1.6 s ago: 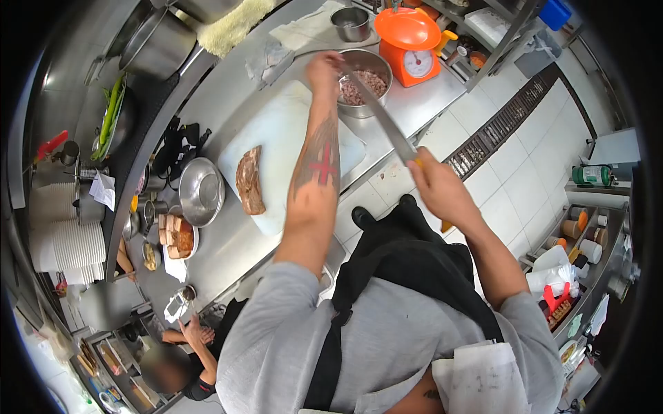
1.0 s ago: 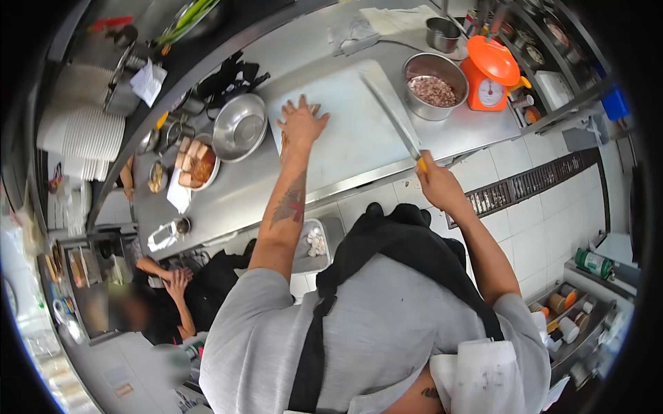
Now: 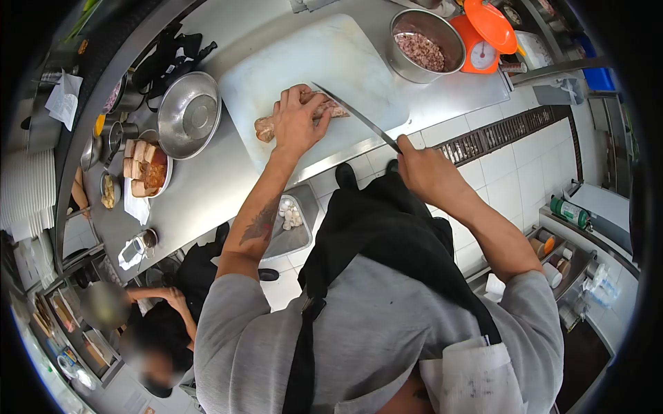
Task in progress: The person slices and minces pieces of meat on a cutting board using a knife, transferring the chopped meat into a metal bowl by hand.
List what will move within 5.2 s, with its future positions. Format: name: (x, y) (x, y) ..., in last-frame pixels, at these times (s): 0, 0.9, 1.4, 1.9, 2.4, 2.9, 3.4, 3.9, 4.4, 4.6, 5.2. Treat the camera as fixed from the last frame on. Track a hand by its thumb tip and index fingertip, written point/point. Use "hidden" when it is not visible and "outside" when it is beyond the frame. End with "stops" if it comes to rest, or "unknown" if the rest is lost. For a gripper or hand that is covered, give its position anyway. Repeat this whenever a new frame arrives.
yellow-handled knife: (379, 132) (372, 109) (376, 141) (339, 111) (372, 97) (362, 137) (359, 103) (361, 136) (350, 127) (344, 123) (365, 115)
left hand: (328, 112)/(324, 102) (320, 114)/(323, 100) (320, 114)/(321, 101) (321, 114)/(323, 101) (320, 113)/(317, 99) (320, 112)/(317, 98) (320, 114)/(317, 100) (319, 112)/(317, 99) (319, 113)/(316, 100) (319, 114)/(317, 101) (314, 110)/(312, 99)
right hand: (405, 160)/(407, 149) (378, 121)/(375, 121) (398, 171)/(403, 158) (356, 128)/(355, 118) (371, 117)/(380, 113) (381, 165)/(384, 155) (359, 109)/(360, 105) (378, 167)/(386, 153) (360, 149)/(364, 137) (355, 142)/(357, 126) (370, 137)/(379, 126)

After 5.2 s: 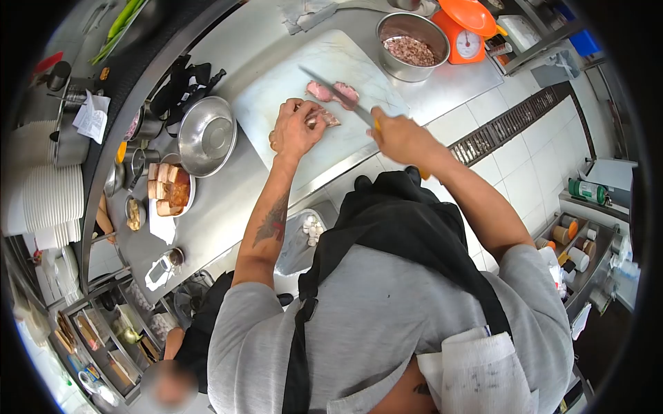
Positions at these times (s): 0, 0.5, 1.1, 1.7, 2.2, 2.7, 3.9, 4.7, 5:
yellow-handled knife: (364, 114) (340, 123) (360, 103) (371, 145) (340, 129) (374, 105) (378, 134) (376, 134) (362, 143)
browned slab of meat: (301, 124) (298, 127) (298, 127) (298, 127) (295, 127) (266, 114) (255, 107) stops
bunch of pink meat pieces: (319, 91) (319, 91) (319, 91) (319, 91) (319, 91) (319, 91) (321, 129) (328, 134) (322, 135)
left hand: (319, 118)/(317, 108) (320, 117)/(316, 108) (319, 118)/(316, 109) (319, 120)/(315, 109) (319, 119)/(315, 107) (275, 117)/(264, 106) (315, 137)/(313, 110) (339, 141)/(336, 121) (330, 146)/(326, 132)
right hand: (371, 132)/(379, 122) (351, 140)/(355, 130) (358, 106)/(363, 118) (388, 170)/(395, 158) (347, 143)/(353, 130) (376, 113)/(383, 123) (390, 150)/(397, 138) (388, 149)/(393, 138) (381, 159)/(382, 147)

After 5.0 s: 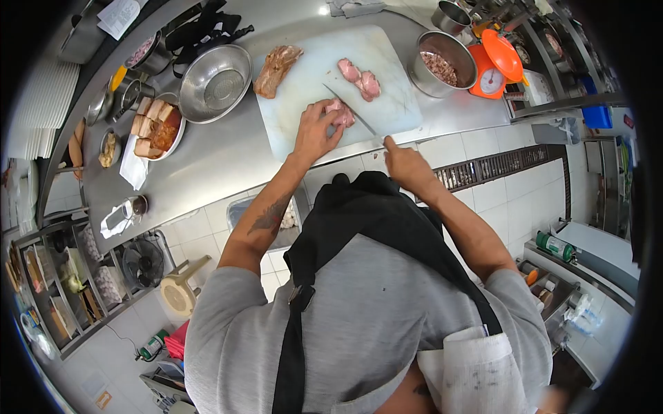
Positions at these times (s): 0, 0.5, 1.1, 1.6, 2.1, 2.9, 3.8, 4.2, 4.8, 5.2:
yellow-handled knife: (374, 135) (377, 134) (377, 133) (372, 133) (365, 132) (365, 129) (365, 125) (354, 125) (364, 134) (359, 123)
right hand: (388, 155)/(391, 144) (392, 157)/(393, 142) (393, 154)/(395, 146) (390, 153)/(388, 137) (385, 155)/(381, 138) (385, 147)/(380, 135) (386, 146)/(382, 133) (371, 143)/(368, 131) (385, 155)/(379, 140) (375, 144)/(372, 138)

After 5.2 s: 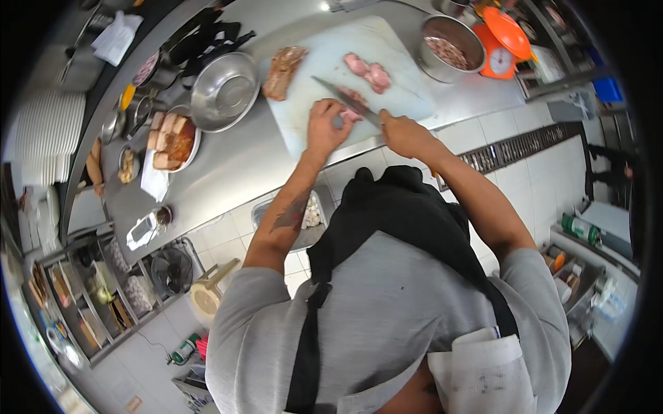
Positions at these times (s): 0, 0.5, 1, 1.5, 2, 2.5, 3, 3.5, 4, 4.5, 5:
yellow-handled knife: (372, 117) (366, 124) (378, 127) (367, 125) (370, 128) (388, 134) (377, 129) (395, 100) (417, 129) (424, 127) (412, 127)
left hand: (347, 118)/(344, 111) (345, 117)/(342, 111) (341, 117)/(338, 109) (343, 121)/(340, 116) (344, 124)/(341, 115) (342, 122)/(342, 118) (343, 124)/(343, 118) (336, 115)/(347, 84) (365, 125)/(366, 100) (374, 118)/(377, 92) (332, 87)/(326, 80)
right hand: (390, 137)/(386, 130) (388, 143)/(384, 132) (400, 142)/(400, 131) (381, 138)/(385, 135) (390, 146)/(387, 137) (414, 150)/(409, 138) (400, 143)/(392, 129) (402, 111)/(407, 109) (425, 137)/(427, 138) (431, 132)/(434, 133) (418, 138)/(423, 139)

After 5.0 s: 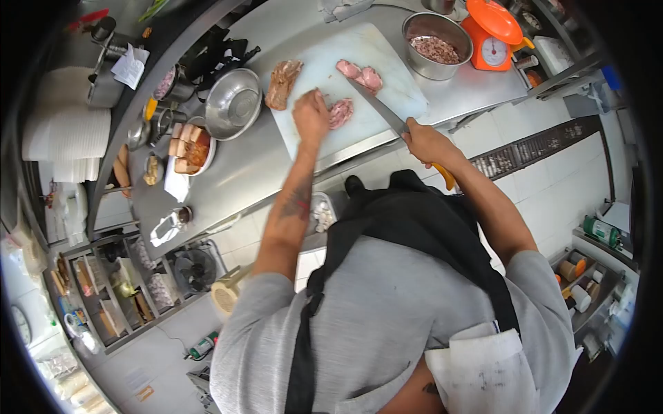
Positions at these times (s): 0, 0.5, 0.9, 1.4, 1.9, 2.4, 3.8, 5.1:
yellow-handled knife: (398, 125) (394, 126) (396, 124) (385, 131) (382, 130) (371, 121) (372, 128) (369, 132)
left hand: (323, 95)/(319, 89) (351, 120)/(339, 103) (349, 113)/(342, 101) (346, 109)/(344, 104) (348, 113)/(345, 105) (343, 109)/(341, 106) (341, 112)/(338, 107) (337, 115)/(334, 111)
right hand: (403, 136)/(411, 137) (404, 146)/(409, 135) (407, 141)/(412, 131) (406, 154)/(403, 137) (405, 151)/(401, 135) (393, 140)/(390, 127) (397, 149)/(393, 133) (395, 154)/(388, 136)

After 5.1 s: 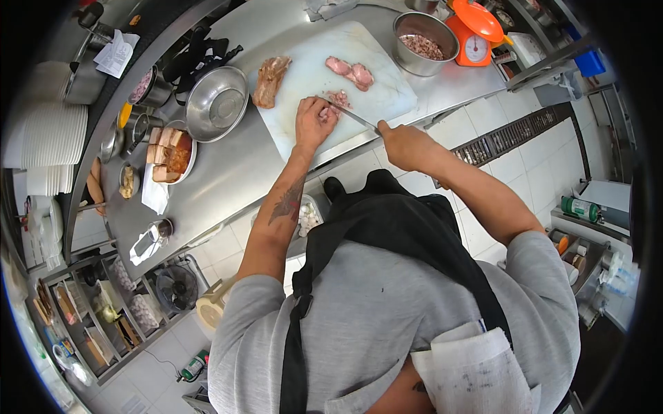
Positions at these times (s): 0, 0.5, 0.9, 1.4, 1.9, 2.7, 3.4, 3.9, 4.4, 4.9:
yellow-handled knife: (368, 125) (356, 116) (351, 118) (356, 116) (352, 122) (352, 124) (360, 125) (349, 120) (355, 130) (363, 132)
left hand: (331, 111)/(328, 106) (329, 113)/(326, 110) (325, 112)/(321, 109) (333, 123)/(323, 107) (331, 118)/(326, 111) (326, 116)/(320, 112) (329, 120)/(320, 112) (320, 115)/(314, 109) (327, 118)/(321, 113) (323, 120)/(321, 115)
right hand: (395, 146)/(387, 129) (380, 136)/(372, 120) (370, 131)/(363, 117) (369, 125)/(372, 122) (375, 140)/(370, 129) (373, 138)/(368, 126) (385, 138)/(379, 129) (368, 132)/(365, 125) (377, 146)/(372, 134) (389, 147)/(381, 132)

